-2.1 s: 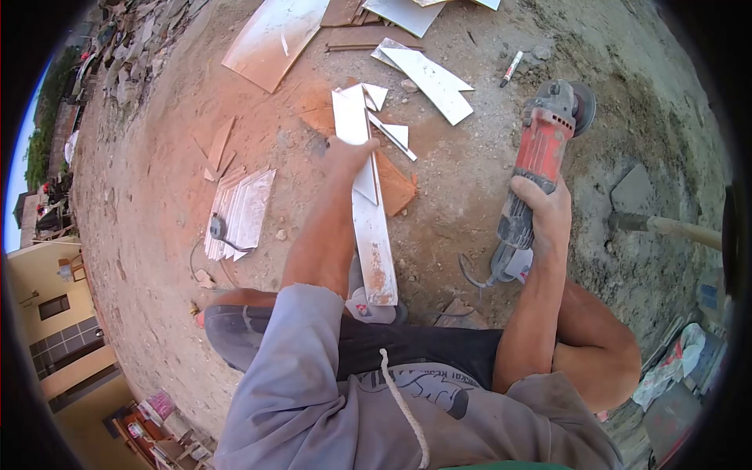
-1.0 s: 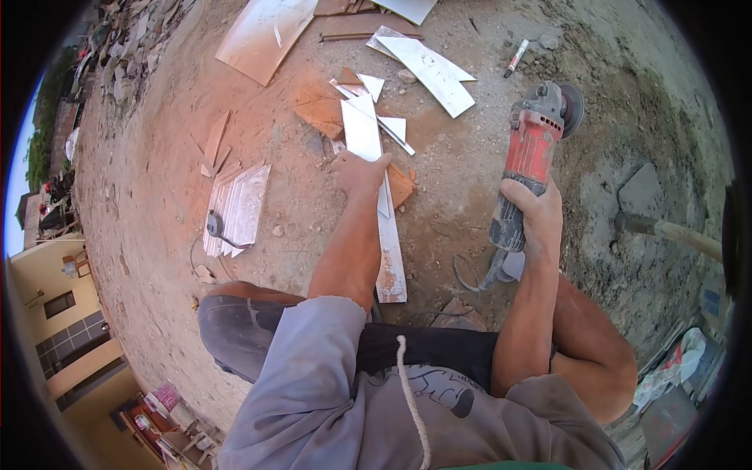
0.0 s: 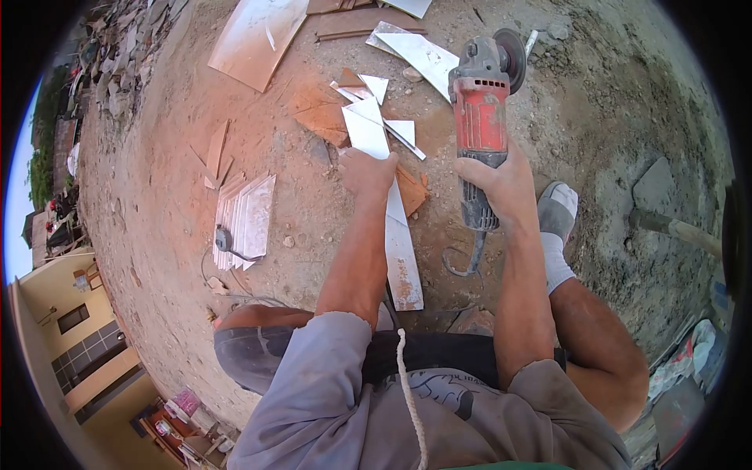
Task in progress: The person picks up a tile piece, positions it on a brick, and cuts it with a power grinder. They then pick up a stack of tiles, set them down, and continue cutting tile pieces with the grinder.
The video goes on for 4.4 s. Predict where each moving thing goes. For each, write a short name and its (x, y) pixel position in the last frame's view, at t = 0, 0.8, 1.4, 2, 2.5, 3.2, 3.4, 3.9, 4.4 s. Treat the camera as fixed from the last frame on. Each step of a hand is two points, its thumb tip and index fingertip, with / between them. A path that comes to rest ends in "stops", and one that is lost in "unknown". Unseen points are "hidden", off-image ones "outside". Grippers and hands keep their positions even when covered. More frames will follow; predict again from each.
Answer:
red and grey angle grinder: (482, 122) (476, 125) (473, 127) (383, 114) (397, 101) (364, 133) (351, 131) stops
short white tile piece with a slanted end: (372, 147) (370, 146) (374, 150) (370, 151) (375, 158) (376, 180) (374, 183) stops
left hand: (393, 157)/(354, 157) (394, 159)/(349, 160) (396, 156)/(350, 157) (393, 160)/(352, 154) (363, 155)/(353, 157) (363, 166)/(359, 161) (364, 166)/(360, 169) (358, 173)/(356, 170) (363, 167)/(356, 174)
right hand: (460, 164)/(475, 141) (464, 168)/(469, 143) (459, 165)/(475, 141) (397, 150)/(413, 117) (399, 141)/(417, 112) (380, 169)/(395, 138) (371, 165)/(383, 140) (366, 165)/(376, 144) (364, 166)/(374, 149)

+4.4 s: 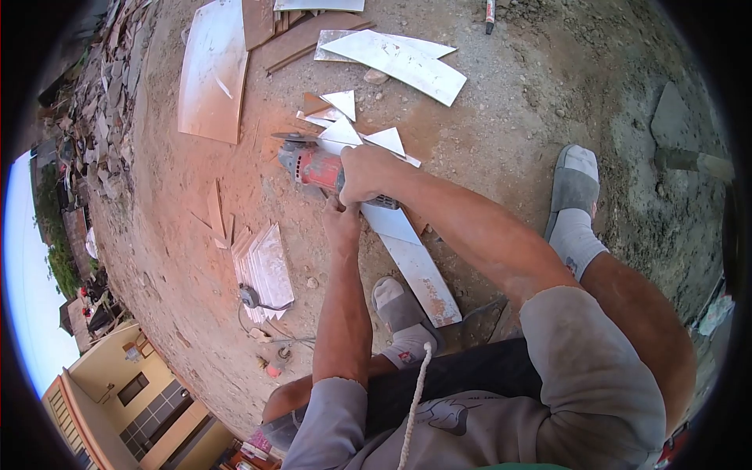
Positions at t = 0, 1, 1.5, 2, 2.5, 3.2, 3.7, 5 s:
red and grey angle grinder: (323, 169) (324, 168) (326, 170) (333, 170) (335, 132) (333, 173) (330, 169) (353, 176)
short white tile piece with a slanted end: (374, 211) (375, 212) (375, 212) (375, 210) (370, 187) (343, 138) stops
left hand: (357, 194)/(353, 203) (357, 197)/(357, 194) (357, 197)/(359, 199) (357, 194)/(358, 196) (359, 189)/(346, 182) (400, 193)/(370, 184) (402, 196)/(357, 193) (392, 198)/(353, 183)
right hand: (354, 200)/(360, 175) (356, 199)/(360, 175) (359, 198)/(364, 176) (365, 203)/(370, 174) (370, 173)/(378, 132) (363, 205)/(369, 178) (359, 202)/(364, 172) (386, 209)/(390, 185)

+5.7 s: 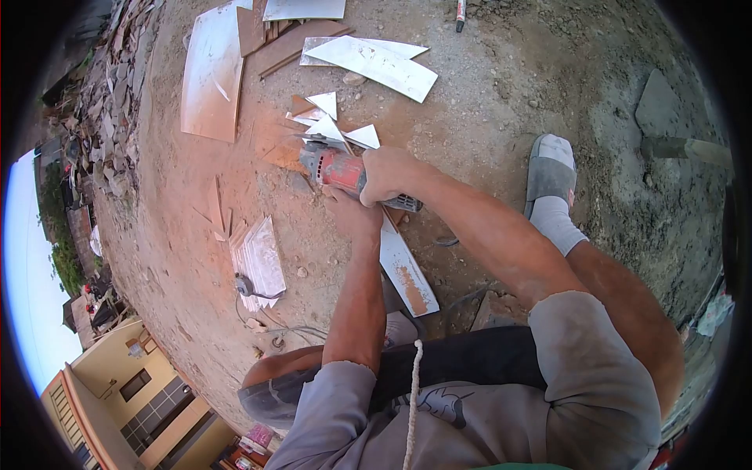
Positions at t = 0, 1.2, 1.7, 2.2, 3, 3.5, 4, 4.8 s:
red and grey angle grinder: (344, 172) (367, 166) (318, 170) (315, 167) (316, 166) (318, 167) (320, 167) (330, 168)
short white tile piece with a slanted end: (329, 132) (348, 186) (346, 208) (348, 207) (349, 210) stops
left hand: (370, 193)/(326, 185) (376, 193)/(330, 190) (375, 219)/(352, 216) (371, 222)/(369, 221) stops
right hand: (376, 200)/(380, 178) (397, 203)/(407, 168) (344, 197)/(350, 166) (343, 192)/(349, 163) (344, 194)/(350, 172) (349, 196)/(355, 174) (349, 196)/(356, 175) (360, 197)/(367, 176)

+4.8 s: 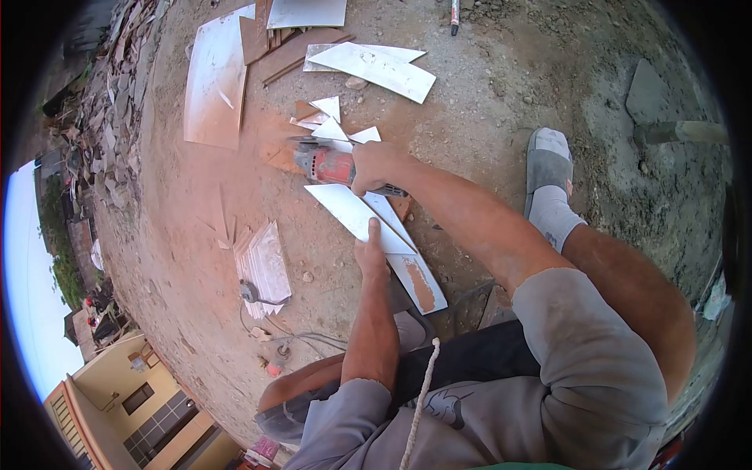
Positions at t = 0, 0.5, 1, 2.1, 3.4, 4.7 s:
red and grey angle grinder: (336, 167) (342, 167) (342, 166) (354, 169) (356, 165) (349, 166)
right hand: (366, 194)/(372, 174) (371, 195)/(373, 165) (374, 194)/(377, 168) (386, 192)/(390, 173) (386, 191)/(388, 166) (378, 192)/(381, 167)

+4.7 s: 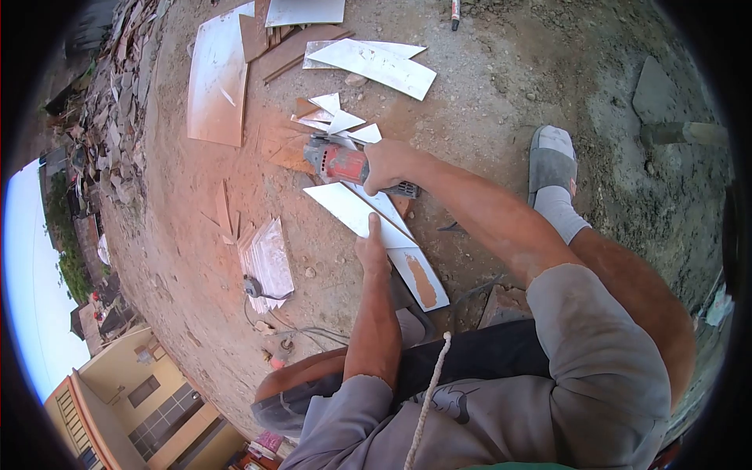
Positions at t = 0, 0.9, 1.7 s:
red and grey angle grinder: (348, 164) (386, 33) (431, 82)
short white tile piece with a slanted end: (357, 213) (359, 212) (364, 199)
left hand: (372, 216)/(374, 217) (387, 222)/(353, 223) (342, 189)/(329, 155)
right hand: (377, 191)/(380, 165) (430, 115)/(446, 73) (443, 123)/(449, 95)

